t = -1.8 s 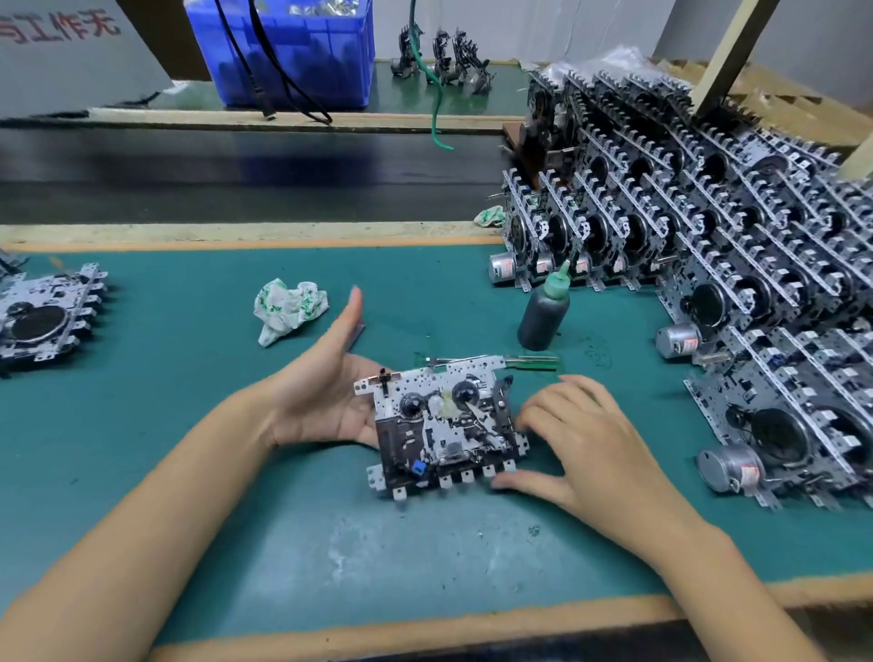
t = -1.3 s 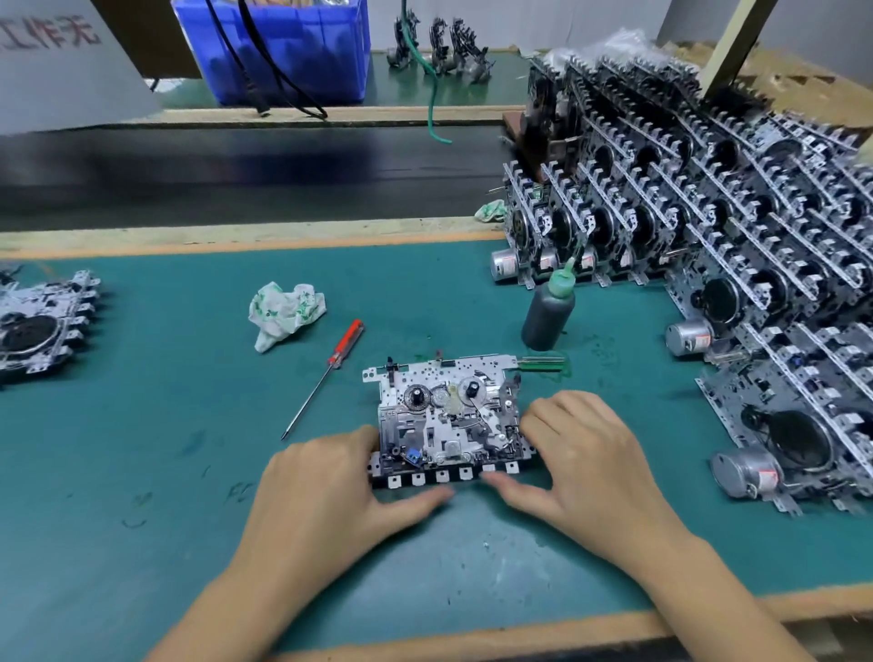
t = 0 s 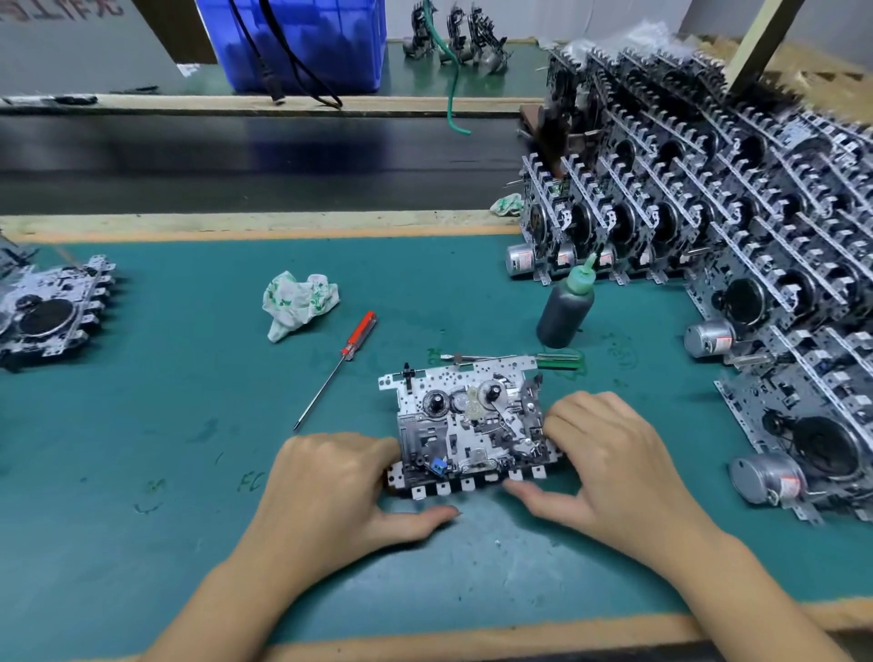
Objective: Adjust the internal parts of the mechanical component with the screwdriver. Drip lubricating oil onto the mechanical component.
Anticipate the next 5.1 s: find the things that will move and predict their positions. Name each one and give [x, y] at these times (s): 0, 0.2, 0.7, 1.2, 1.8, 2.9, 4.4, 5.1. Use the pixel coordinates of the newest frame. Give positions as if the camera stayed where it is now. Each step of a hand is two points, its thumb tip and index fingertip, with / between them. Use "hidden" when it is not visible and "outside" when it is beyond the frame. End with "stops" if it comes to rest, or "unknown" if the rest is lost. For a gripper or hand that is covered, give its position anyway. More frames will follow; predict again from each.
metal cassette mechanism: [471, 424] [470, 421] [473, 426] [471, 427] [481, 435] [478, 432] [443, 394] [441, 394]
dark oil bottle with green cap: [566, 308] [566, 308] [566, 308] [566, 308] [566, 308] [566, 308] [587, 357] [581, 393]
left hand: [457, 514]/[376, 495] [452, 475]/[360, 493] [439, 483]/[365, 497] [461, 490]/[371, 500] [458, 522]/[373, 503] [482, 525]/[381, 503] [443, 458]/[376, 484] [444, 459]/[377, 485]
right hand: [499, 472]/[556, 453] [496, 471]/[559, 459] [499, 497]/[559, 471] [497, 497]/[557, 477] [503, 488]/[568, 474] [506, 490]/[566, 476] [596, 346]/[581, 333] [569, 368]/[564, 383]

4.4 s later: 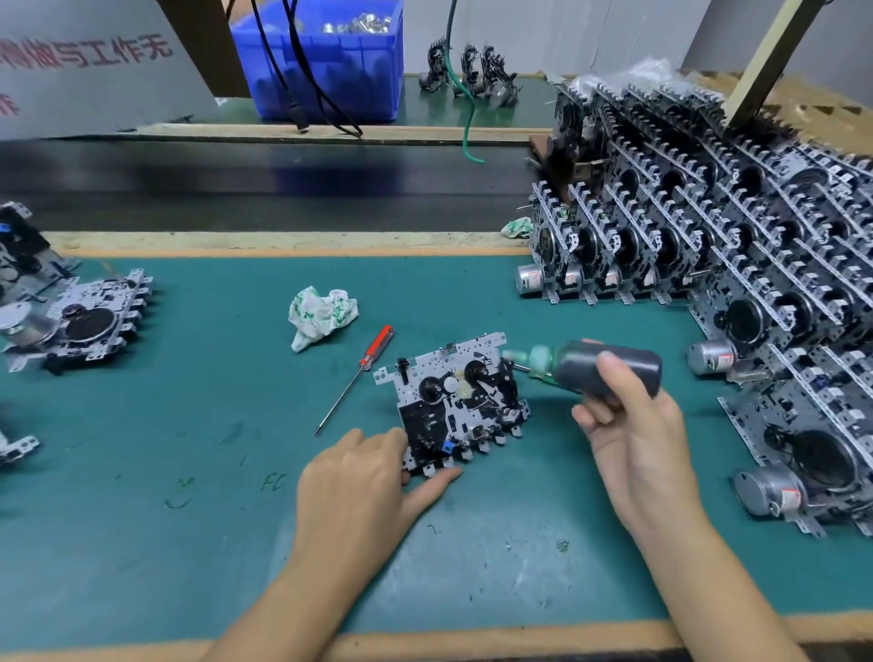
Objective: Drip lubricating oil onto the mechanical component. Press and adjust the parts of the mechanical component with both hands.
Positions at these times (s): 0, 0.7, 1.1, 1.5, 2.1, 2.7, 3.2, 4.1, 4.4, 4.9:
metal cassette mechanism: [457, 403] [455, 403] [454, 403] [452, 402] [454, 403] [436, 394] [378, 428] [470, 433] [459, 446] [466, 437]
dark oil bottle with green cap: [593, 369] [588, 401] [582, 401] [584, 402] [615, 389] [575, 323] [551, 330] stops
left hand: [457, 463]/[392, 487] [457, 464]/[393, 488] [467, 467]/[389, 488] [453, 478]/[390, 490] [472, 471]/[391, 490] [438, 441]/[374, 474] [399, 505]/[324, 420] [435, 369]/[349, 445] [426, 386]/[378, 408] [471, 412]/[480, 404]
right hand: [602, 359]/[587, 347] [576, 378]/[571, 394] [564, 377]/[563, 388] [569, 372]/[568, 387] [597, 354]/[603, 365] [563, 329]/[584, 296] [540, 348]/[569, 319] [516, 431]/[515, 388] [468, 462]/[478, 417] [470, 449]/[473, 408]

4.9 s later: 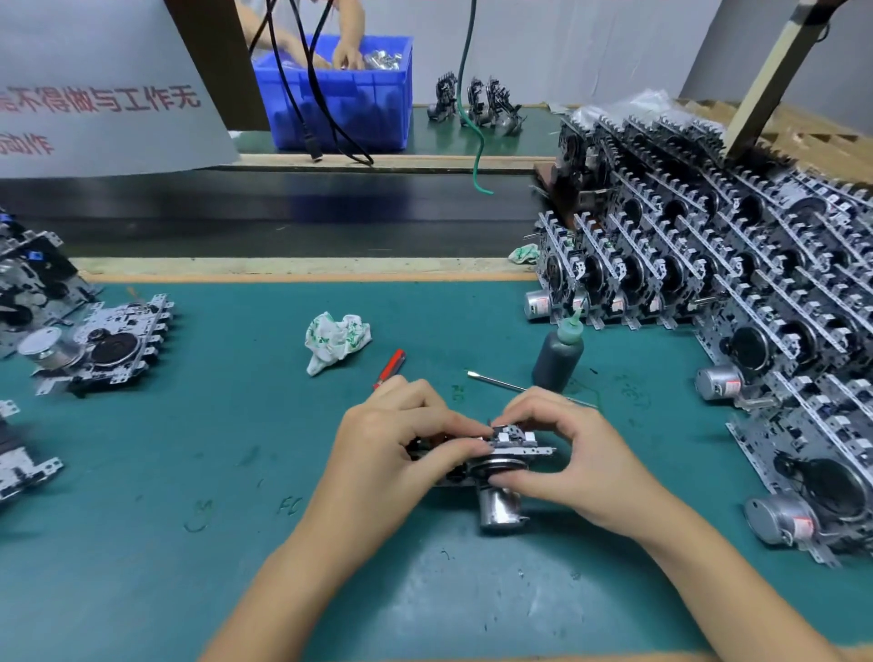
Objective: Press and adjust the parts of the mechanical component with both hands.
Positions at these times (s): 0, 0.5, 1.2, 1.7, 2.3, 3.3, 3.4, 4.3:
metal cassette mechanism: [480, 464] [481, 461] [481, 458] [484, 459] [484, 462] [483, 462] [485, 461] [449, 422]
left hand: [485, 439]/[494, 432] [495, 446]/[496, 421] [495, 442]/[493, 433] [491, 437]/[492, 431] [489, 436]/[496, 434] [494, 439]/[497, 435] [491, 438]/[497, 434] [455, 347]/[444, 361]
right hand: [484, 477]/[486, 436] [483, 482]/[483, 438] [538, 472]/[540, 468] [531, 474]/[522, 458] [511, 484]/[499, 407] [482, 483]/[484, 429] [500, 479]/[494, 421] [540, 456]/[538, 430]

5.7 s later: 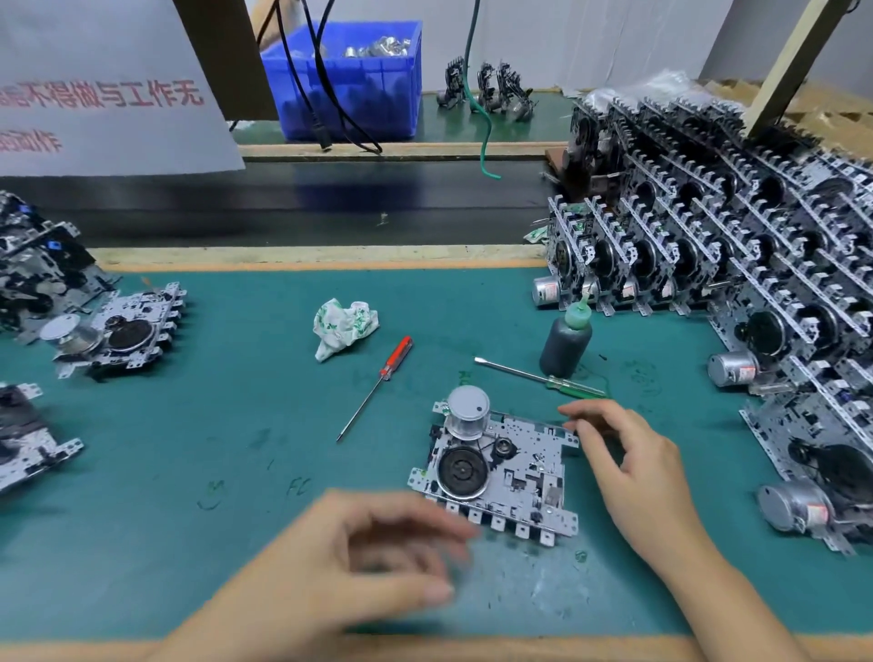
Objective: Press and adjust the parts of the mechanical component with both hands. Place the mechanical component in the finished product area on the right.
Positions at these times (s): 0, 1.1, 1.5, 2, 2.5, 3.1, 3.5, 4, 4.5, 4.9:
metal cassette mechanism: [498, 468] [519, 471] [520, 467] [490, 461] [469, 264] [528, 262] [530, 265] [527, 254] stops
metal cassette mechanism: [25, 440] [25, 440] [25, 440] [25, 440] [25, 440] [25, 440] [25, 440] [25, 440] outside outside
left hand: [459, 602]/[486, 514] [508, 561]/[480, 405] [523, 565]/[468, 385] [467, 464]/[426, 450] [445, 317]/[428, 300] [518, 284]/[516, 272] [517, 280]/[515, 274] [357, 364]/[366, 367] [25, 541]/outside [9, 488]/outside
right hand: [573, 426]/[557, 419] [590, 413]/[580, 411] [597, 466]/[584, 542] [539, 458]/[545, 483] [474, 225]/[489, 243] [529, 202]/[542, 210] [521, 200]/[538, 203] [334, 313]/[353, 338] [57, 430]/[78, 434] [82, 401]/[77, 385]

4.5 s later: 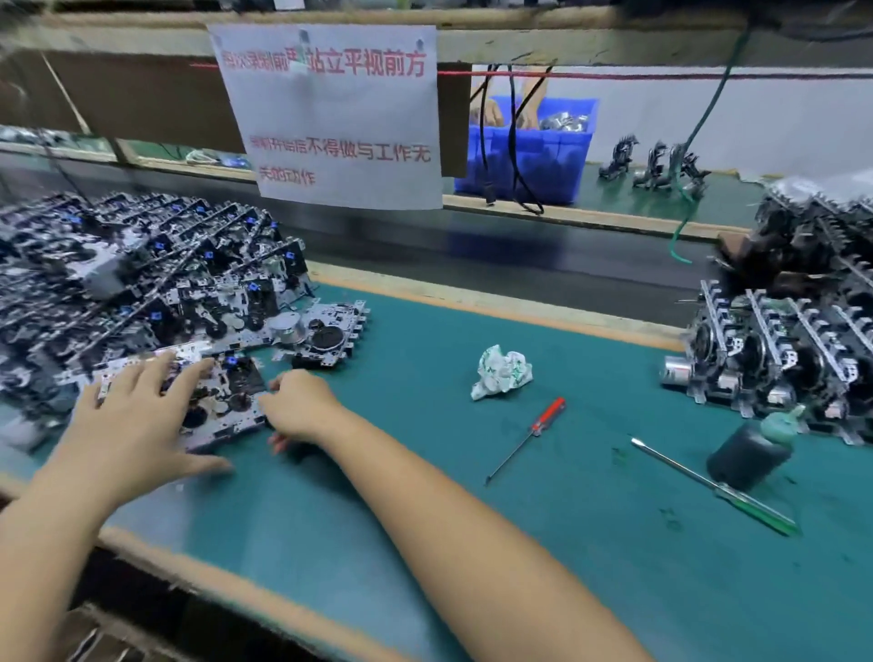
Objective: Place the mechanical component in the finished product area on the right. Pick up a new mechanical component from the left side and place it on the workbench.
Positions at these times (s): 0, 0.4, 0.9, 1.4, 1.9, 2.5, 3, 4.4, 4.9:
metal cassette mechanism: [211, 399] [237, 388] [651, 563] [710, 594] [713, 595] [706, 599] [712, 603] [735, 628] [736, 629]
left hand: [230, 486]/[205, 372] [247, 442]/[221, 355] [618, 550]/[610, 565] [630, 488]/[617, 524] [633, 649]/[630, 500] outside/[644, 507] outside/[636, 499] outside/[648, 485] outside/[656, 505]
right hand: [270, 403]/[276, 409] [297, 386]/[291, 371] [671, 523]/[683, 538] [708, 517]/[744, 585] [711, 519]/[718, 531] [711, 530]/[712, 552] [733, 531]/[717, 542] [772, 516]/[773, 515] outside/[720, 505]

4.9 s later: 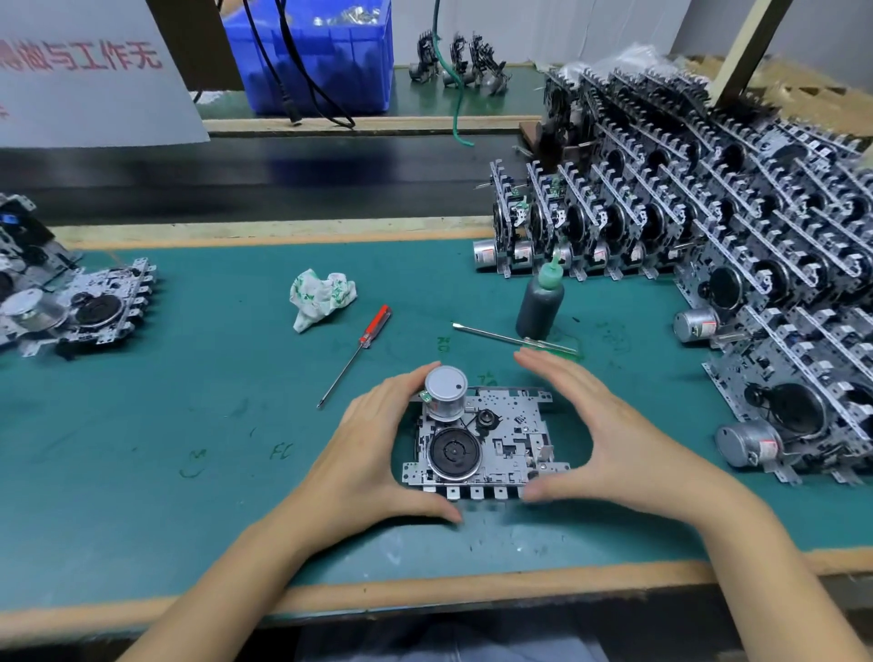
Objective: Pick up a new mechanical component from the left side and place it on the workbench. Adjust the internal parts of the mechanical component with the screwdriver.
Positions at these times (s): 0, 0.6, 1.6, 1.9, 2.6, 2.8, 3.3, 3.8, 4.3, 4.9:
metal cassette mechanism: [484, 441] [480, 437] [394, 344] [412, 357] [428, 373] [427, 374] [428, 373] [432, 374] [431, 356] [430, 351]
green-handled screwdriver: [518, 341] [518, 341] [566, 349] [502, 303] [525, 410] [522, 411] [533, 421] [538, 415] [555, 388] [551, 395]
left hand: [475, 523]/[456, 370] [471, 523]/[435, 357] [314, 277]/[436, 292] [342, 286]/[459, 317] [389, 305]/[468, 343] [389, 302]/[467, 344] [392, 305]/[461, 341] [392, 309]/[466, 343] [365, 293]/[460, 333] [350, 289]/[466, 319]
right hand: [518, 502]/[504, 352] [491, 495]/[483, 381] [483, 327]/[477, 317] [493, 313]/[497, 321] [462, 372]/[491, 408] [459, 373]/[489, 425] [461, 373]/[513, 425] [459, 374]/[528, 417] [508, 334]/[515, 372] [500, 345]/[510, 387]

